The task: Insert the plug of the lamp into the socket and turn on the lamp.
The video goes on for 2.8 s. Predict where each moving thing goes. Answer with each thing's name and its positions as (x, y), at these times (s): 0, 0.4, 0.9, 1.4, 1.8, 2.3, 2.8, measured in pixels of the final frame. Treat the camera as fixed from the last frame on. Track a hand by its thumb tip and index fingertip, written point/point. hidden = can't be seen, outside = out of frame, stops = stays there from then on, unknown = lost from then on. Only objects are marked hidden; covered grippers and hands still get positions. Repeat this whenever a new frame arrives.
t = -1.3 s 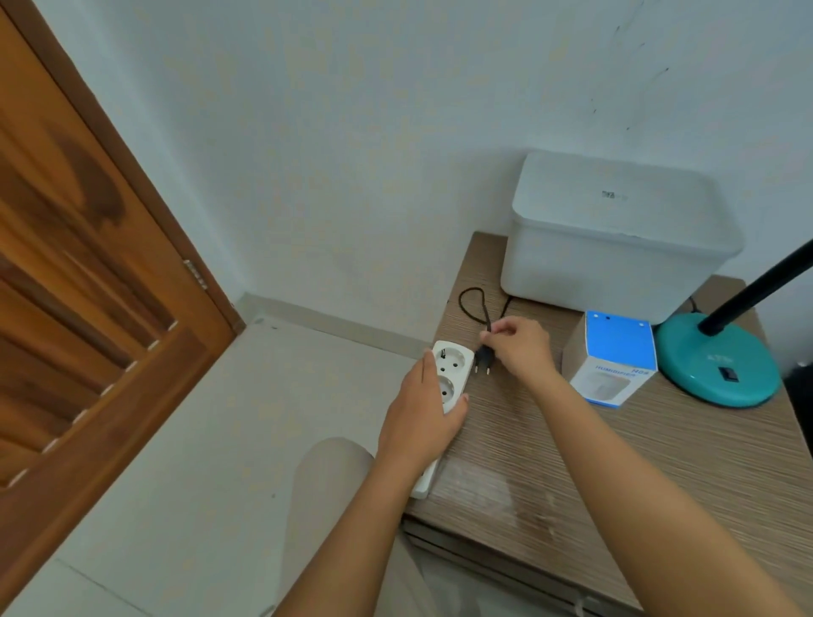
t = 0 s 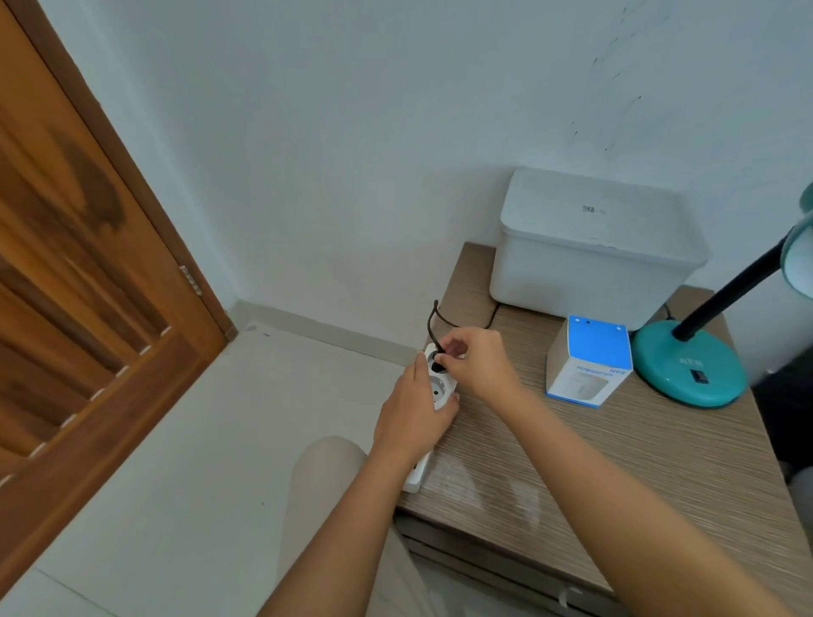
left hand: (457, 390)/(421, 347) (479, 321)/(446, 300) (734, 352)/(692, 338) (688, 371)/(639, 332) (692, 375)/(636, 334) (696, 374)/(640, 333) (688, 372)/(642, 333)
right hand: (438, 357)/(435, 353) (524, 308)/(519, 325) (772, 379)/(766, 374) (711, 359)/(744, 346) (704, 366)/(740, 350) (709, 366)/(745, 347) (703, 363)/(740, 348)

